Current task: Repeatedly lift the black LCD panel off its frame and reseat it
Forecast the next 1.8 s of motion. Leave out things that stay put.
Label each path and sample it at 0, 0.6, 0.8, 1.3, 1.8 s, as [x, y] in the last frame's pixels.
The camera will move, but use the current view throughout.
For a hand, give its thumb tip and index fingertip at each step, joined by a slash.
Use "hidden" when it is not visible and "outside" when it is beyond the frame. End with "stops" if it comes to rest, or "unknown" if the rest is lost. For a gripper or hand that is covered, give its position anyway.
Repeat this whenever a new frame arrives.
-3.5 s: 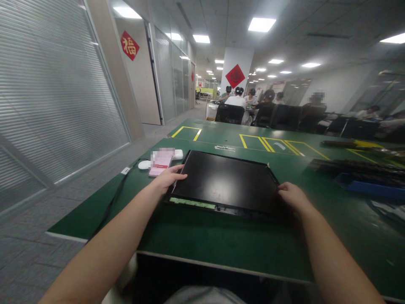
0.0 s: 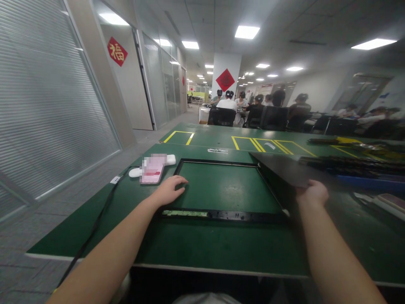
right hand: [306, 179]/[312, 179] [299, 185]/[305, 185] stops

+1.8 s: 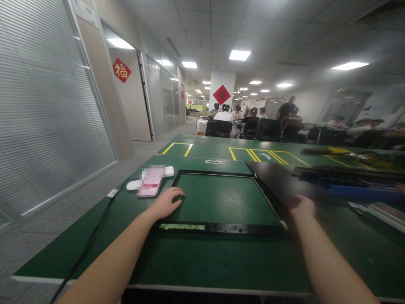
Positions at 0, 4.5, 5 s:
black LCD panel: [283, 182] [266, 169] [240, 174]
right hand: [295, 194]/[301, 195] [298, 184]/[298, 179] [291, 185]/[288, 181]

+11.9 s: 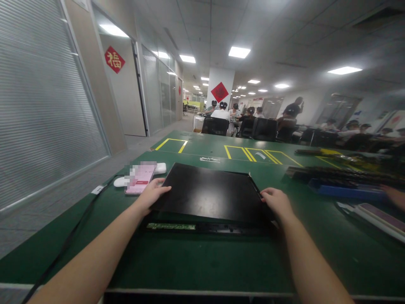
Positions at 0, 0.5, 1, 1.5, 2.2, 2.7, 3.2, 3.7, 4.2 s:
left hand: [172, 188]/[168, 181] [174, 187]/[168, 181] [174, 186]/[169, 181] [172, 184]/[169, 180] [171, 191]/[168, 190] stops

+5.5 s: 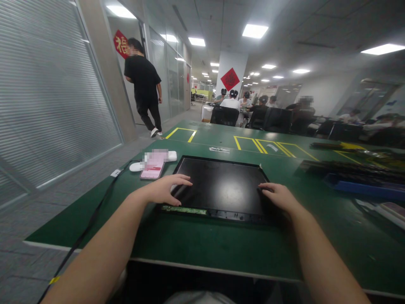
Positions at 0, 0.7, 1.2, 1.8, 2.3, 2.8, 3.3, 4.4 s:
left hand: [178, 204]/[192, 185] [179, 203]/[193, 187] [181, 197]/[190, 183] [171, 182]/[184, 177] [169, 182]/[183, 177] [169, 182]/[182, 180] [170, 181]/[181, 174] [176, 174]/[175, 164]
right hand: [263, 191]/[258, 188] [264, 190]/[258, 188] [265, 190]/[259, 188] [275, 194]/[269, 188] [275, 197]/[268, 190] [273, 196]/[267, 190] [272, 195]/[266, 191] [272, 193]/[267, 190]

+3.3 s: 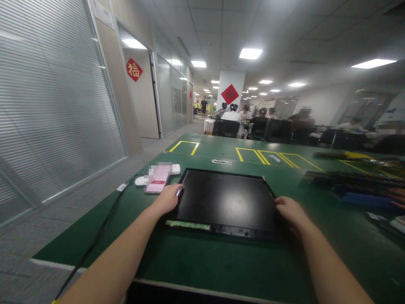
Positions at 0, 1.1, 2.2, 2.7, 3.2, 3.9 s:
black LCD panel: [223, 199] [224, 195] [223, 194] [224, 193] [224, 193] [226, 187]
left hand: [174, 195]/[184, 187] [180, 187]/[179, 178] [185, 192]/[184, 179] [186, 190]/[185, 177] [187, 190]/[186, 178] [186, 184]/[185, 168]
right hand: [278, 208]/[272, 204] [278, 206]/[273, 203] [278, 206]/[273, 202] [279, 206]/[272, 203] [278, 207]/[272, 203] [275, 194]/[273, 196]

